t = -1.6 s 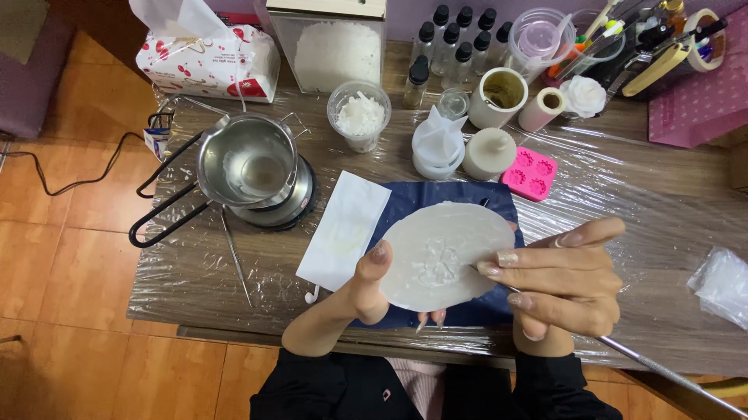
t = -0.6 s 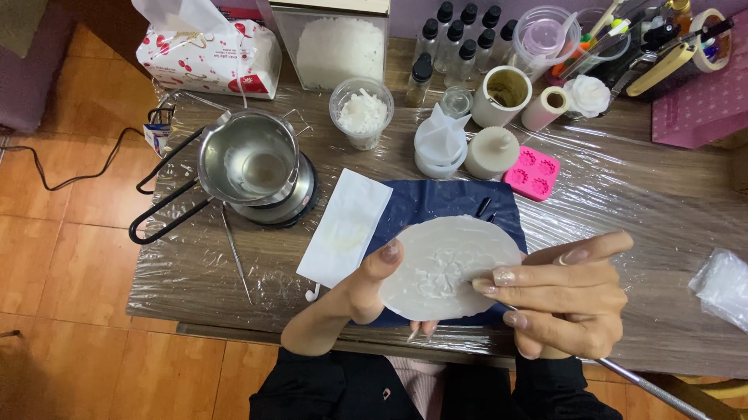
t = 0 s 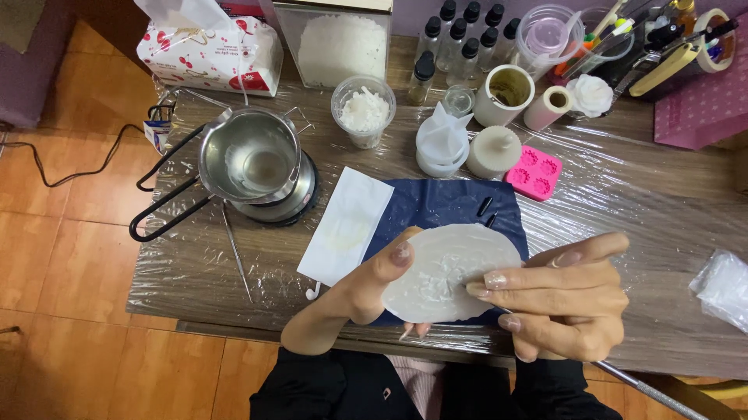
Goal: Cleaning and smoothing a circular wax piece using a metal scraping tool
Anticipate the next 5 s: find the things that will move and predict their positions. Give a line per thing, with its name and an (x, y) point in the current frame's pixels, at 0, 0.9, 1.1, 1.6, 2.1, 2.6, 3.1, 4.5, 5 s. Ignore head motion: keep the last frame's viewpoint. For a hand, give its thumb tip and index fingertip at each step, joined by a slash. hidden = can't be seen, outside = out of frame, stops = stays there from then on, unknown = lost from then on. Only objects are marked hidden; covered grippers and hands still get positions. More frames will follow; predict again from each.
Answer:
round white wax disc: (450, 273) (445, 232) (453, 223) (450, 227) (444, 243) (439, 260) (442, 262) (433, 273) (430, 271)
long metal scraping tool: (582, 354) (628, 316) (604, 327) (592, 311) (549, 333) (537, 350) (545, 351) (510, 358) (521, 353)
left hand: (410, 251)/(444, 255) (403, 261)/(480, 195) (403, 269)/(452, 211) (374, 238)/(438, 184) (379, 265)/(458, 184) (373, 278)/(440, 220) (373, 277)/(441, 217) (367, 313)/(414, 235) (363, 312)/(406, 229)
right hand: (526, 349)/(512, 325) (603, 323)/(570, 296) (533, 305)/(525, 279) (526, 278)/(512, 259) (490, 303)/(488, 278) (475, 327)/(473, 292) (481, 327)/(476, 293) (456, 329)/(461, 300) (466, 344)/(473, 309)

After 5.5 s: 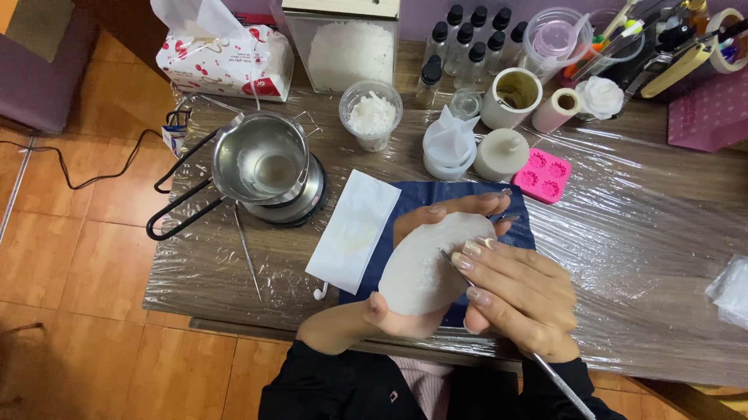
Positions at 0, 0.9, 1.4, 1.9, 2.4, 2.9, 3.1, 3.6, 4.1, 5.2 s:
round white wax disc: (435, 264) (449, 267) (461, 273) (451, 285) (463, 250) (452, 244) (449, 251) (441, 268) (460, 221) (467, 229)
long metal scraping tool: (524, 343) (552, 345) (583, 339) (599, 344) (621, 305) (608, 315) (606, 320) (601, 324) (610, 311) (555, 293)
left hand: (369, 295)/(439, 221) (388, 288)/(481, 228) (415, 265)/(528, 244) (434, 264)/(536, 258) (404, 217)/(483, 214) (395, 228)/(441, 210) (405, 233)/(511, 219) (421, 224)/(484, 241) (395, 230)/(445, 199) (486, 251)/(479, 183)
right hand: (467, 323)/(470, 288) (500, 329)/(494, 303) (530, 325)/(519, 307) (537, 332)/(522, 320) (547, 293)/(525, 279) (534, 297)/(511, 279) (540, 306)/(517, 285) (535, 319)/(505, 301) (546, 283)/(528, 280) (504, 284)/(498, 267)

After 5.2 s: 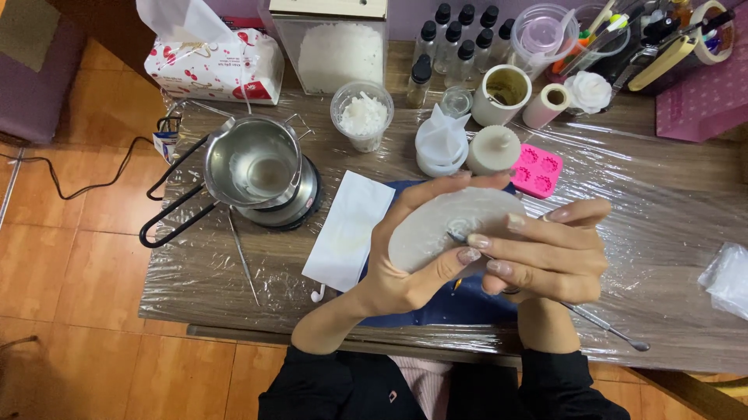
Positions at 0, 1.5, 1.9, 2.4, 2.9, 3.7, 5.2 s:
round white wax disc: (453, 230) (480, 223) (467, 225) (462, 227) (458, 232) (458, 220) (468, 239)
long metal scraping tool: (543, 289) (526, 283) (534, 284) (525, 286) (525, 295) (542, 289) (584, 307)
left hand: (473, 251)/(464, 183) (473, 264)/(449, 158) (466, 250)/(425, 161) (463, 252)/(435, 191) (465, 261)/(434, 202) (463, 233)/(445, 173) (409, 282)/(488, 192)
right hand: (493, 283)/(487, 266) (482, 279)/(484, 263) (491, 279)/(477, 267) (487, 273)/(484, 266) (486, 285)/(482, 275) (500, 272)/(494, 260) (524, 273)/(522, 278)

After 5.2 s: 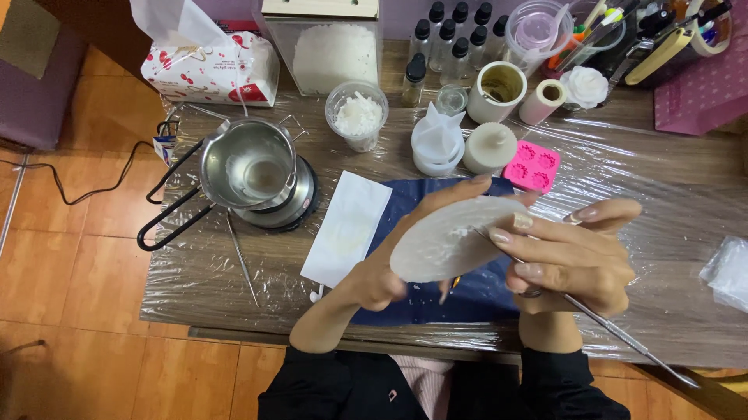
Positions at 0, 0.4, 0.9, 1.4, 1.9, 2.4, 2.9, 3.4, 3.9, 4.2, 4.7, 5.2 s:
round white wax disc: (458, 238) (441, 251) (432, 257) (424, 253) (430, 264) (439, 230) (434, 220) (436, 242) (418, 248) (395, 221) (406, 227) (413, 234)
long metal scraping tool: (579, 304) (579, 305) (596, 296) (595, 286) (605, 275) (620, 225) (610, 289) (580, 302) (491, 298) (498, 303) (500, 299) (527, 309)
left hand: (398, 283)/(479, 190) (384, 247)/(483, 208) (386, 239)/(469, 216) (393, 214)/(451, 219) (427, 211)/(480, 256) (409, 222)/(455, 210) (374, 215)/(463, 161) (373, 247)/(461, 185) (369, 290)/(410, 212) (342, 252)/(387, 171) (392, 245)/(414, 181) (402, 247)/(429, 186)
right hand: (518, 271)/(517, 276) (506, 275)/(489, 275) (516, 274)/(493, 265) (515, 265)/(495, 267) (526, 256)/(504, 277) (545, 234)/(543, 245) (522, 260)/(509, 243) (514, 277)/(517, 269) (459, 289)/(474, 279) (446, 285)/(454, 274) (453, 276)/(449, 268) (463, 284)/(457, 275)

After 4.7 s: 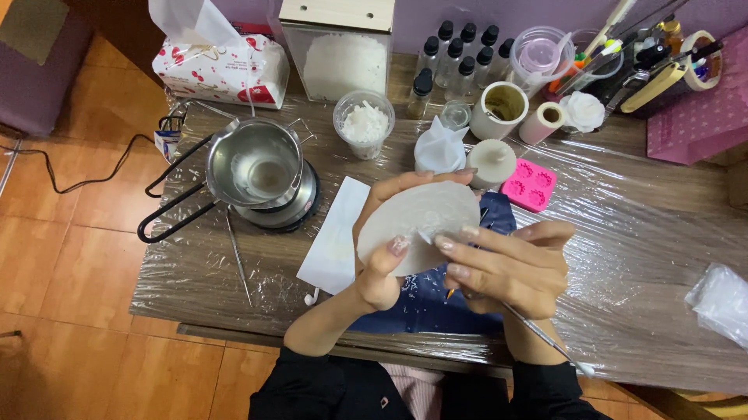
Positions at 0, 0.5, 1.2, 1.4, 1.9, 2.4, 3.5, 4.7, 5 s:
round white wax disc: (418, 226) (425, 233) (426, 239) (425, 241) (438, 241) (445, 249) (443, 261) (450, 258) (431, 251)
long metal scraping tool: (503, 302) (529, 312) (527, 319) (521, 322) (530, 327) (524, 332) (530, 338) (525, 336) (549, 341)
left hand: (405, 243)/(428, 183) (414, 245)/(441, 189) (413, 250)/(435, 201) (414, 253)/(434, 201) (437, 265)/(434, 201) (461, 273)/(433, 210) (455, 290)/(411, 228) (458, 272)/(427, 238) (445, 262)/(402, 225)
right hand: (459, 278)/(454, 270) (468, 285)/(463, 277) (476, 291)/(477, 282) (465, 288)/(470, 283) (473, 301)/(479, 286) (476, 303)/(469, 289) (487, 311)/(480, 298) (475, 303)/(472, 286) (500, 309)/(500, 298)

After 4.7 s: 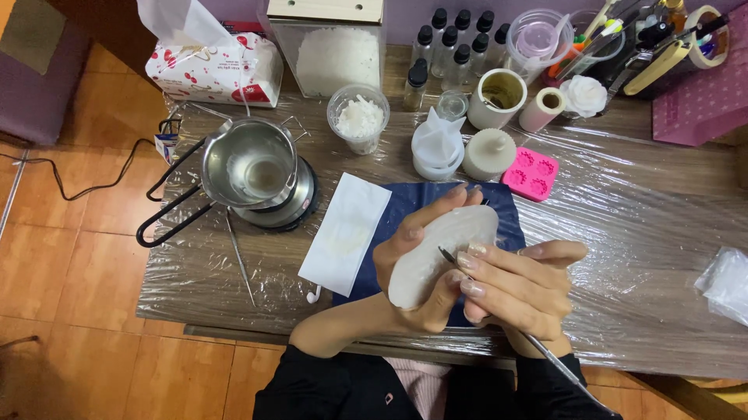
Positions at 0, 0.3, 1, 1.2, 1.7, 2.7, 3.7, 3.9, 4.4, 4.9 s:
round white wax disc: (442, 257) (422, 250) (429, 243) (427, 242) (440, 251) (442, 263) (445, 282) (439, 277) (439, 260) (442, 261)
long metal scraping tool: (524, 334) (548, 339) (557, 315) (553, 315) (550, 318) (557, 325) (573, 338) (591, 334) (572, 325) (572, 322)
left hand: (451, 271)/(416, 237) (437, 260)/(391, 224) (363, 246)/(445, 200) (367, 242)/(450, 192) (366, 258)/(455, 195) (377, 267)/(458, 224) (392, 272)/(477, 240) (383, 262)/(473, 235) (379, 256)/(461, 224) (383, 253)/(462, 222)
right hand: (471, 301)/(468, 283) (496, 306)/(497, 296) (497, 276)/(488, 265) (496, 279)/(489, 268) (496, 291)/(480, 272) (512, 299)/(489, 286) (527, 314)/(506, 292) (532, 320)/(501, 296) (521, 304)/(490, 285) (520, 304)/(491, 277)

